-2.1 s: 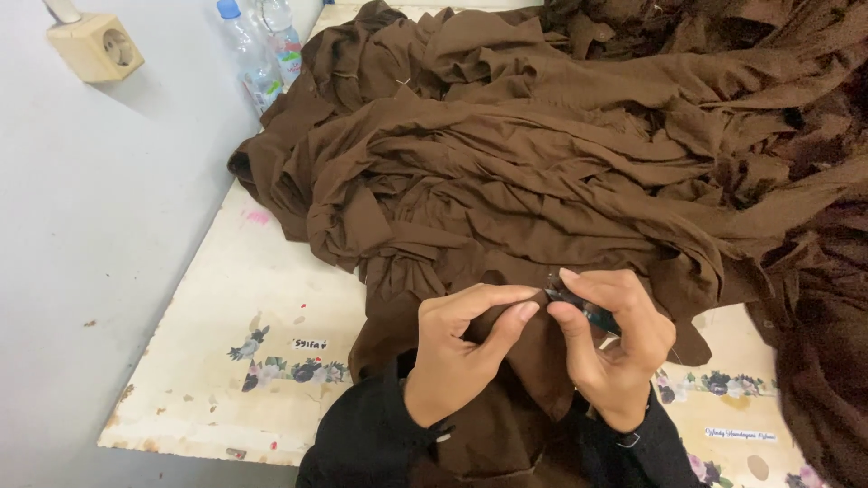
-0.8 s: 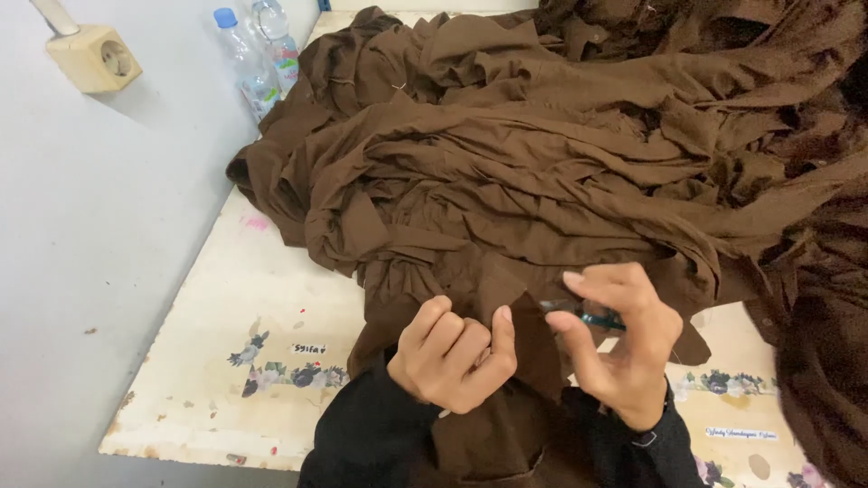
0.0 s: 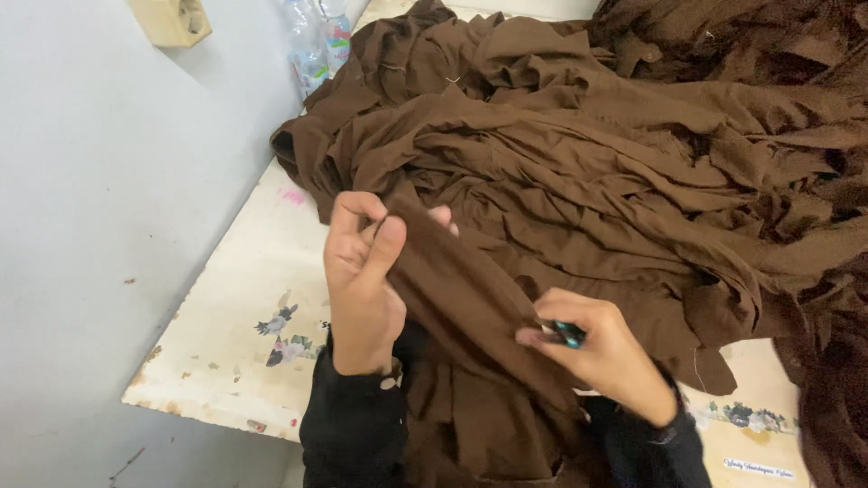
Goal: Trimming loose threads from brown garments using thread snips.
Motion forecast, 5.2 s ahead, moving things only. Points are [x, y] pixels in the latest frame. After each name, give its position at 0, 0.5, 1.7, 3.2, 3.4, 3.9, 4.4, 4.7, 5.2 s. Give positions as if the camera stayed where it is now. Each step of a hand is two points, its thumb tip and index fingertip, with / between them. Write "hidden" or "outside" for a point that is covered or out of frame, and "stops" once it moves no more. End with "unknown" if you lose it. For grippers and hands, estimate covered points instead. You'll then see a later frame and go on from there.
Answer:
black and teal thread snips: [564, 332] [624, 376] [730, 270] [617, 348] [615, 343] [547, 352] [617, 326] [647, 328] [528, 383]
brown garment: [481, 373] [523, 378] [520, 357] [468, 371] [461, 363] [478, 364] [464, 342] [444, 362] [412, 378]
left hand: [396, 222]/[380, 225] [544, 307]/[530, 282] [348, 214]/[348, 239] [281, 183]/[306, 188] [293, 178]/[298, 188] [448, 208]/[462, 222] [274, 173]/[318, 181] [257, 180]/[343, 188] [303, 194]/[386, 214]
right hand: [519, 334]/[553, 329] [605, 331]/[608, 316] [688, 259]/[685, 273] [567, 378]/[608, 373] [567, 360]/[593, 361] [498, 373]/[530, 373] [573, 336]/[571, 322] [591, 349]/[596, 342] [480, 414]/[462, 371]

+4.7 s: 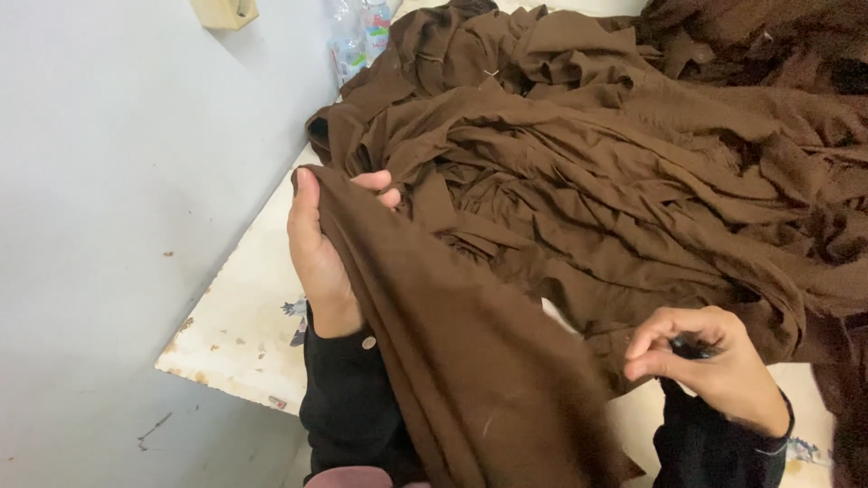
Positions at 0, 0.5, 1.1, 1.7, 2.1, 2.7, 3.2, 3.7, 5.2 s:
black and teal thread snips: [689, 348] [559, 395] [612, 366] [687, 341] [684, 346] [692, 344] [684, 363] [779, 383] [638, 346]
brown garment: [475, 366] [443, 381] [493, 381] [543, 378] [555, 389] [566, 394] [564, 392] [566, 397] [556, 407]
left hand: [302, 170]/[385, 182] [348, 187]/[427, 212] [474, 243]/[496, 263] [520, 251]/[535, 259] [590, 315]/[591, 325] [582, 291]/[568, 323] [593, 298]/[539, 330] [599, 323]/[533, 344] [591, 314]/[545, 345]
right hand: [625, 365]/[631, 359] [507, 421]/[489, 376] [559, 363]/[550, 354] [639, 311]/[634, 339] [637, 322]/[628, 340] [645, 319]/[646, 346] [613, 321]/[623, 299] [694, 350]/[681, 366] [619, 342]/[618, 337]

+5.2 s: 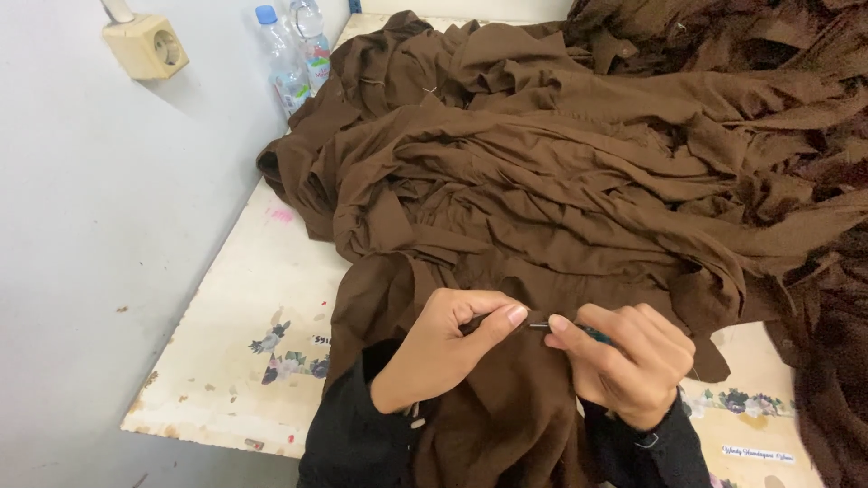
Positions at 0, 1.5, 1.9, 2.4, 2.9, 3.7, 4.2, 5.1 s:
black and teal thread snips: [576, 329] [695, 467] outside [740, 291] [560, 350] [566, 354] [608, 335] [563, 371]
brown garment: [502, 400] [502, 435] [532, 453] [535, 392] [474, 392] [475, 401] [483, 401] [488, 403]
left hand: [523, 306]/[487, 342] [420, 269]/[385, 282] [524, 316]/[552, 335] [508, 310]/[514, 287] [492, 287]/[440, 320] [501, 310]/[503, 335] [497, 323]/[519, 315] [505, 305]/[517, 320]
right hand: [559, 328]/[557, 324] [648, 434]/[648, 434] [743, 448]/[713, 457] [687, 265]/[682, 275] [513, 315]/[520, 289] [513, 314]/[510, 307] [552, 313]/[553, 295] [521, 316]/[527, 302]

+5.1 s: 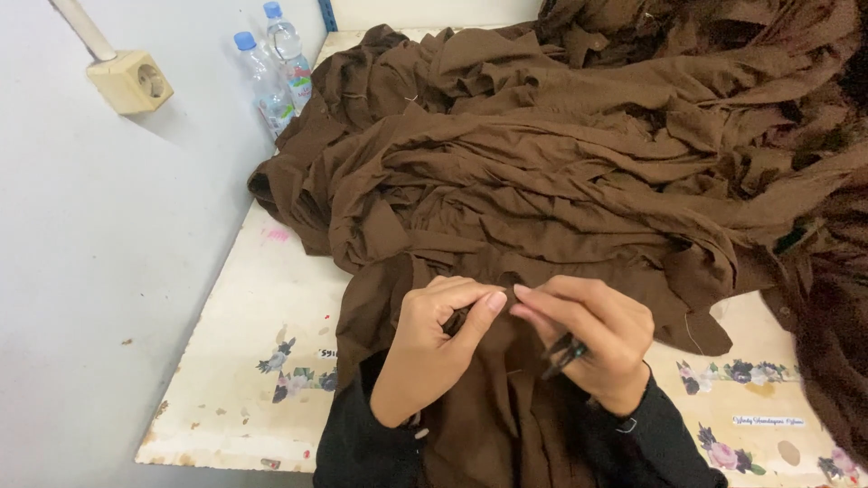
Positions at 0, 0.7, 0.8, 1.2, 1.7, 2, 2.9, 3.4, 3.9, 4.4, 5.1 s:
black and teal thread snips: [564, 354] [576, 297] [584, 314] [551, 281] [553, 342] [636, 404] [726, 471] [747, 482] [867, 439] [678, 465] outside
brown garment: [495, 393] [496, 388] [496, 387] [492, 380] [468, 393] [485, 405] [504, 463] outside [507, 455] [497, 448] [468, 468]
left hand: [502, 296]/[515, 310] [511, 291]/[517, 300] [503, 285]/[520, 295] [497, 289]/[507, 293] [415, 254]/[388, 271] [370, 254]/[341, 285] [411, 480]/[437, 460] [443, 425]/[397, 467] [514, 476]/[514, 428] [547, 484]/outside outside
right hand: [518, 305]/[523, 291] [561, 263]/[558, 273] [552, 283]/[543, 297] [514, 279]/[500, 249] [505, 378]/[508, 359] [589, 413]/[607, 424] [695, 425]/[689, 430] [702, 486]/[713, 468] [794, 431]/[793, 430] [673, 469]/[643, 420] outside

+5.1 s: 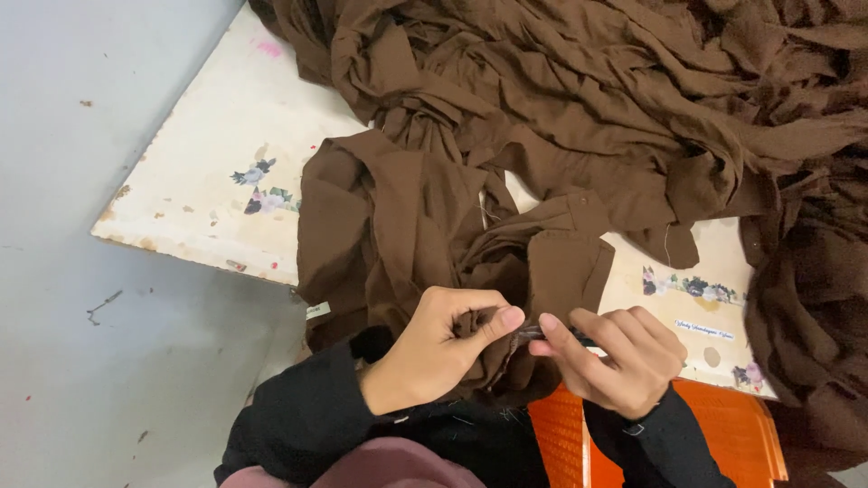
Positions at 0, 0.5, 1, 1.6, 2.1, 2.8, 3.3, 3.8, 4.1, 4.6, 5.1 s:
black and teal thread snips: [556, 333] [539, 316] [629, 312] [597, 310] [674, 282] [548, 302] [771, 236] [787, 313] [737, 301] [727, 305] [621, 290]
brown garment: [448, 264] [442, 254] [452, 294] [442, 250] [446, 247] [433, 270] [551, 261] [485, 148] [505, 220] [468, 203] [452, 230]
left hand: [524, 310]/[501, 347] [500, 295]/[493, 330] [407, 241]/[371, 273] [495, 277]/[474, 295] [466, 264]/[425, 284] [410, 281]/[379, 249] [436, 47]/[455, 73] [142, 165]/[176, 179] [347, 216]/[341, 195] [221, 201]/[219, 192] [378, 191]/[388, 173]
right hand: [533, 339]/[543, 318] [506, 336]/[503, 290] [583, 319]/[586, 318] [551, 316]/[559, 318] [628, 267]/[625, 269] [516, 316]/[533, 264] [713, 234]/[726, 211] [753, 294]/[763, 282] [714, 286]/[725, 269] [708, 276]/[712, 284] [600, 281]/[598, 272]

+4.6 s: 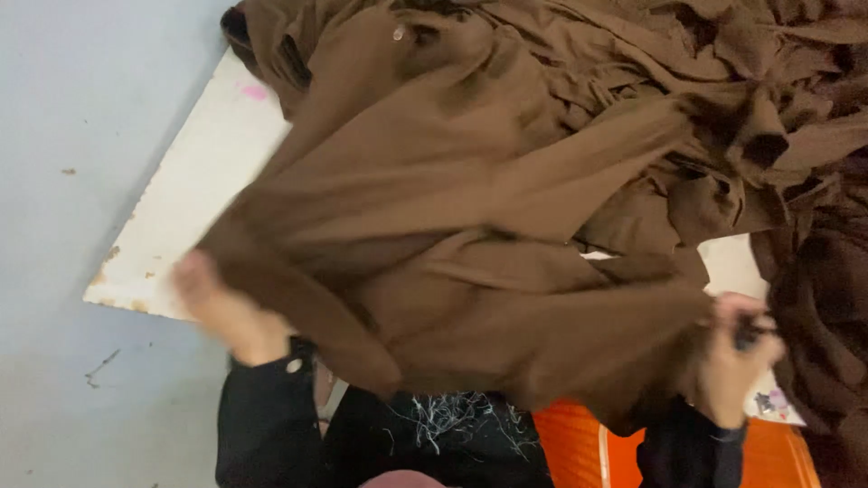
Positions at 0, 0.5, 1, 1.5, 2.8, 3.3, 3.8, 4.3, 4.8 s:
black and teal thread snips: [750, 331] [633, 317] [595, 349] [595, 314] [554, 307] [558, 310] [559, 308] [559, 316] [538, 442]
brown garment: [461, 244] [449, 268] [414, 289] [405, 287] [444, 290] [445, 279] [447, 284] [448, 300] [433, 322]
left hand: [206, 266]/[204, 256] [368, 236]/[377, 218] [354, 304]/[284, 257] [257, 260]/[268, 270] [419, 316]/[395, 266] [475, 313]/[457, 304] [388, 280]/[394, 286] [454, 300]/[446, 304] [454, 384]/[447, 395]
right hand: [726, 299]/[732, 307] [610, 308]/[608, 298] [558, 345]/[575, 294] [551, 299]/[549, 305] [556, 304]/[538, 278] [556, 304]/[543, 283] [557, 300]/[542, 283] [538, 308]/[543, 290] [494, 406]/[500, 394]

